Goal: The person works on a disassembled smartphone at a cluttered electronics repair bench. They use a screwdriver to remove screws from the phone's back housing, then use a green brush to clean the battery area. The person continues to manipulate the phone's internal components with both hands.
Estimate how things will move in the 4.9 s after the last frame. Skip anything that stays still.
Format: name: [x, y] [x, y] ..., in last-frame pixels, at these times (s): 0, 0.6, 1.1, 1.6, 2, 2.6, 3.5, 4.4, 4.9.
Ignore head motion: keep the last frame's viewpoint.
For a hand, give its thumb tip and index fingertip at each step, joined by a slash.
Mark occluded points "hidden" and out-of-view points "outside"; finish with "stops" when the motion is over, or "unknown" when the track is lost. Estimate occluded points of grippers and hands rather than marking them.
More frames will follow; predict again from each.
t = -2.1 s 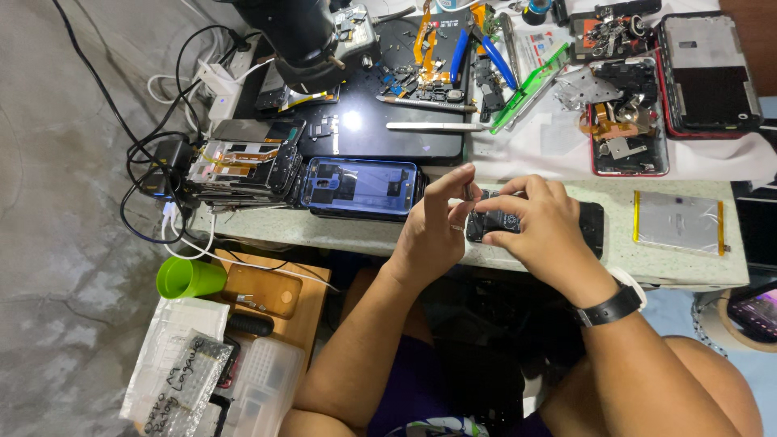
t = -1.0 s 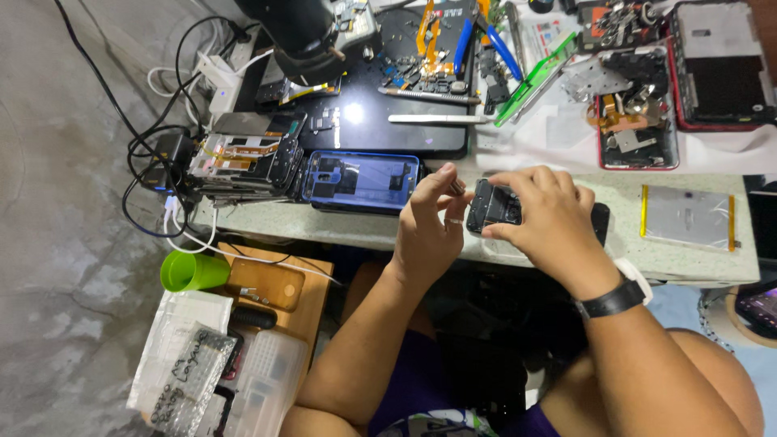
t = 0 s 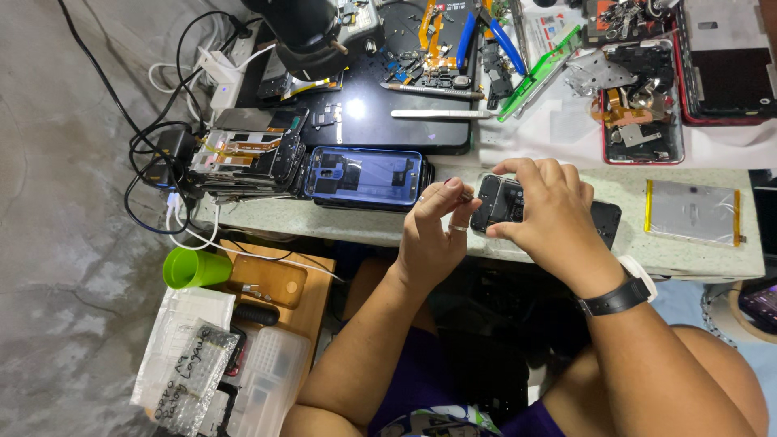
opened black smartphone: [545, 216] [542, 222] [540, 222] [550, 232] [539, 213] [540, 212] [543, 216] [540, 207] [541, 210]
precision screwdriver with red cap: [463, 195] [471, 193] [444, 203] [449, 193] [437, 188] [439, 184] [468, 139] [476, 145] [480, 140]
left hand: [475, 199]/[454, 180] [480, 200]/[470, 177] [457, 207]/[418, 192] [461, 202]/[423, 190] [451, 196]/[402, 185] [453, 194]/[411, 180] [481, 151]/[449, 132] [492, 155]/[463, 133] [496, 150]/[470, 121]
right hand: [489, 237]/[500, 171] [488, 241]/[499, 176] [488, 239]/[507, 178] [533, 204]/[553, 173] [557, 163]/[559, 147] [542, 172]/[544, 157] [538, 173]/[532, 165] [532, 169]/[524, 160] [530, 173]/[522, 163]

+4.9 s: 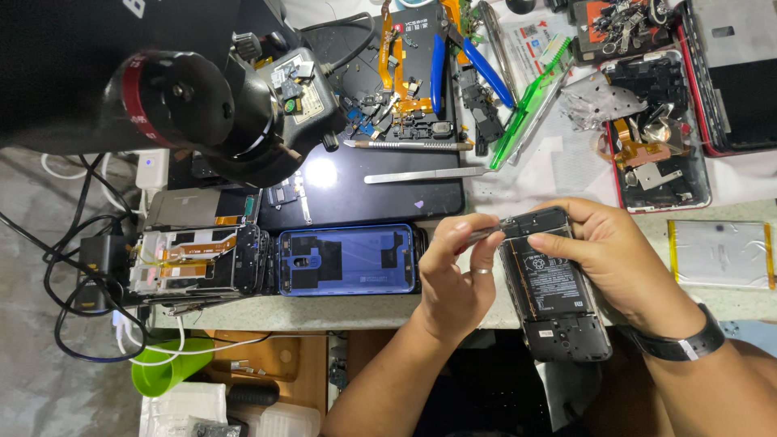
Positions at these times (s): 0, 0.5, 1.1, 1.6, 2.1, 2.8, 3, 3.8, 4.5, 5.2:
opened black smartphone: [554, 285] [566, 292] [562, 333] [573, 332] [553, 338] [549, 327] [544, 321] [552, 322] [564, 325] [558, 316]
precision screwdriver with red cap: [478, 234] [485, 232] [526, 275] hidden hidden hidden hidden [503, 269] [494, 266] [486, 264]
left hand: [497, 234]/[465, 223] [496, 235]/[472, 210] [520, 274]/[531, 249] [514, 275]/[559, 243] [527, 267]/[558, 239] [504, 279]/[543, 252] [502, 263]/[524, 245] [496, 266]/[509, 247] [524, 274]/[552, 254] [508, 254]/[473, 226]
right hand: [536, 241]/[523, 221] [527, 252]/[516, 237] [524, 291]/[529, 252] [515, 270]/[519, 256] [506, 277]/[511, 257] [512, 301]/[508, 255] [509, 293]/[508, 251] [498, 307]/[502, 255] [508, 272]/[510, 249] [508, 267]/[506, 246]

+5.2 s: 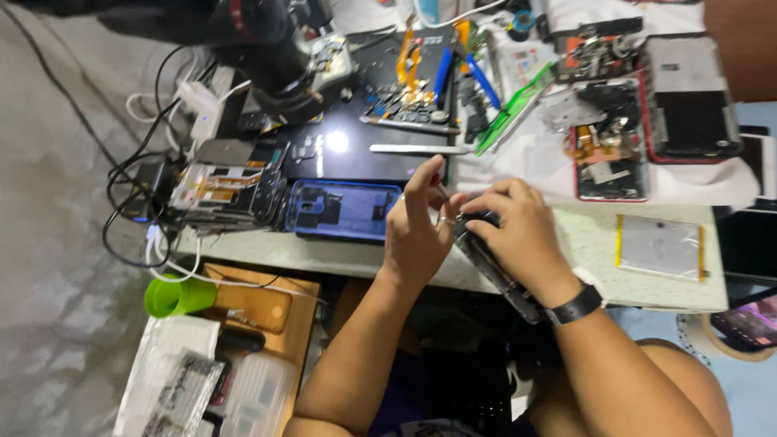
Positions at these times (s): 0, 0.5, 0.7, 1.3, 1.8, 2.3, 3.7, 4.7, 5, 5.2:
precision screwdriver with red cap: [443, 194] [434, 193] [430, 188] [441, 188] [444, 189] [428, 193] [476, 201] [473, 195] stops
left hand: [462, 194]/[433, 157] [459, 195]/[420, 158] [454, 186]/[405, 155] [448, 181]/[400, 161] [460, 187]/[409, 163] [446, 199]/[407, 168] [473, 208]/[470, 179] [473, 212]/[480, 183] [482, 203]/[476, 177] [485, 197]/[469, 175]
right hand: [471, 226]/[471, 209] [467, 225]/[468, 209] [471, 218]/[473, 209] [499, 210]/[503, 200] [495, 211]/[499, 196] [481, 244]/[481, 212] [480, 247]/[478, 219] [478, 249]/[481, 219] stops

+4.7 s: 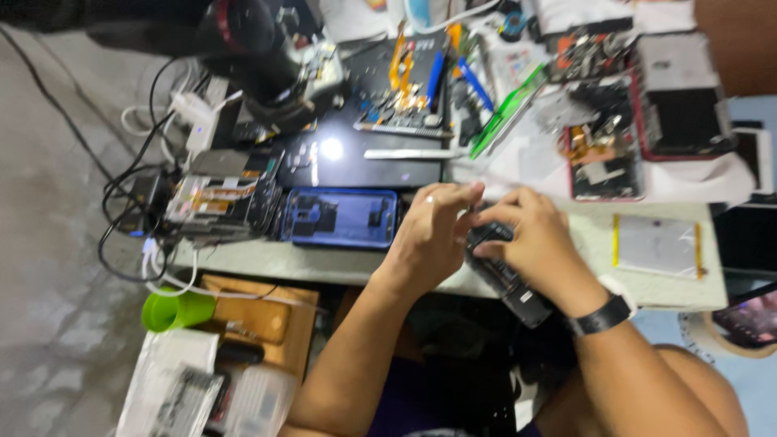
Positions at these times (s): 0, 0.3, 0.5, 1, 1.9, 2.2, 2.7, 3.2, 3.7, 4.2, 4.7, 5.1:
opened black smartphone: [509, 269] [509, 268] [509, 269] [507, 266] [504, 269] [502, 268] [502, 266] [507, 252] [522, 257] [507, 262] [496, 259] [498, 264]
precision screwdriver with red cap: [469, 201] [468, 199] [467, 201] [474, 194] [464, 200] [442, 198] [448, 202] [416, 216] [416, 221] [435, 229] stops
left hand: [470, 217]/[477, 189] [479, 208]/[472, 182] [482, 202]/[464, 180] [477, 199]/[475, 174] [477, 209]/[463, 174] [466, 199]/[426, 171] [465, 207]/[437, 183] [431, 224]/[386, 217] [425, 233]/[384, 226] [444, 242]/[409, 234] [448, 236]/[411, 228] [447, 237]/[408, 228]
right hand: [477, 254]/[479, 224] [477, 253]/[479, 225] [477, 251]/[482, 221] [476, 250]/[480, 213] [474, 249]/[478, 217] [475, 249]/[477, 214] [471, 250]/[475, 210] [469, 263]/[475, 194] [511, 215]/[509, 186] [494, 218]/[487, 192] [489, 224]/[485, 194] [490, 225]/[483, 197]

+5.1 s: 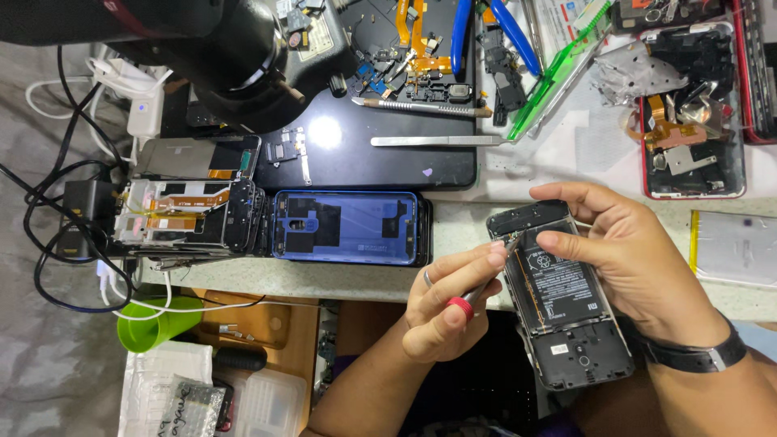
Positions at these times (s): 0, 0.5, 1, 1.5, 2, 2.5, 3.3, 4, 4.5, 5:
opened black smartphone: [559, 295] [562, 299] [559, 288] [543, 269] [550, 270] [555, 271] [568, 286] [572, 287] [567, 284] [573, 281]
precision screwdriver with red cap: [484, 279] [486, 283] [458, 251] [464, 237] [478, 235] [496, 242] hidden hidden [526, 263] [539, 244]
left hand: [498, 274]/[459, 299] [498, 277]/[463, 304] [467, 254]/[427, 260] [479, 234]/[447, 238] [486, 230]/[463, 236] [503, 238]/[488, 243] [544, 250]/[591, 232] [549, 238]/[566, 228] [533, 242]/[536, 242] [534, 244]/[544, 231]
right hand: [546, 240]/[532, 195] [546, 240]/[533, 198] [527, 252]/[525, 196] [512, 269]/[529, 213] [516, 271]/[529, 223] [516, 268]/[523, 226] [517, 267]/[523, 224] [515, 256]/[520, 232] [517, 257]/[522, 237] [520, 250]/[523, 234]

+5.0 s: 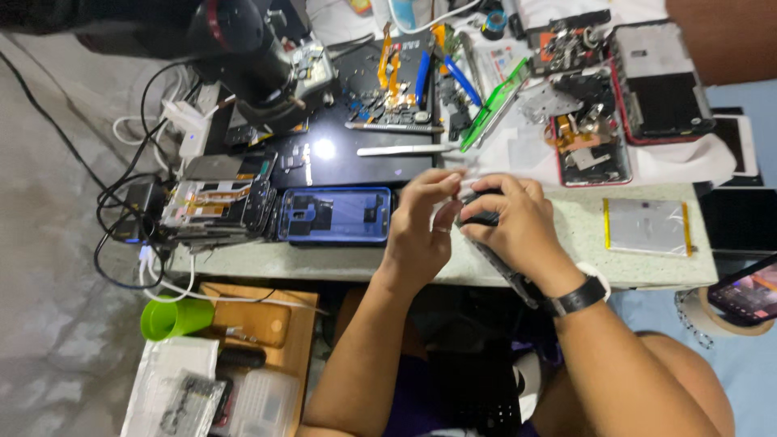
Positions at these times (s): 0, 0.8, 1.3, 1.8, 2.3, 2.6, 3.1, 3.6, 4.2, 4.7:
precision screwdriver with red cap: [456, 195] [455, 198] [458, 198] [451, 192] [448, 197] [446, 199] [429, 196] [424, 197] [428, 199] [431, 199]
left hand: [457, 201]/[453, 180] [455, 201]/[452, 169] [462, 203]/[459, 172] [451, 202]/[444, 169] [462, 207]/[437, 172] [462, 202]/[439, 170] [441, 200]/[390, 177] [438, 205]/[390, 182] [442, 205]/[394, 179] [435, 202]/[417, 182]
right hand: [467, 231]/[467, 218] [465, 234]/[467, 220] [465, 232]/[467, 219] [465, 232]/[465, 218] [466, 232]/[463, 215] [462, 233]/[463, 211] [478, 223]/[482, 215] [494, 212]/[495, 206] [472, 224]/[483, 213] [461, 240]/[462, 222]

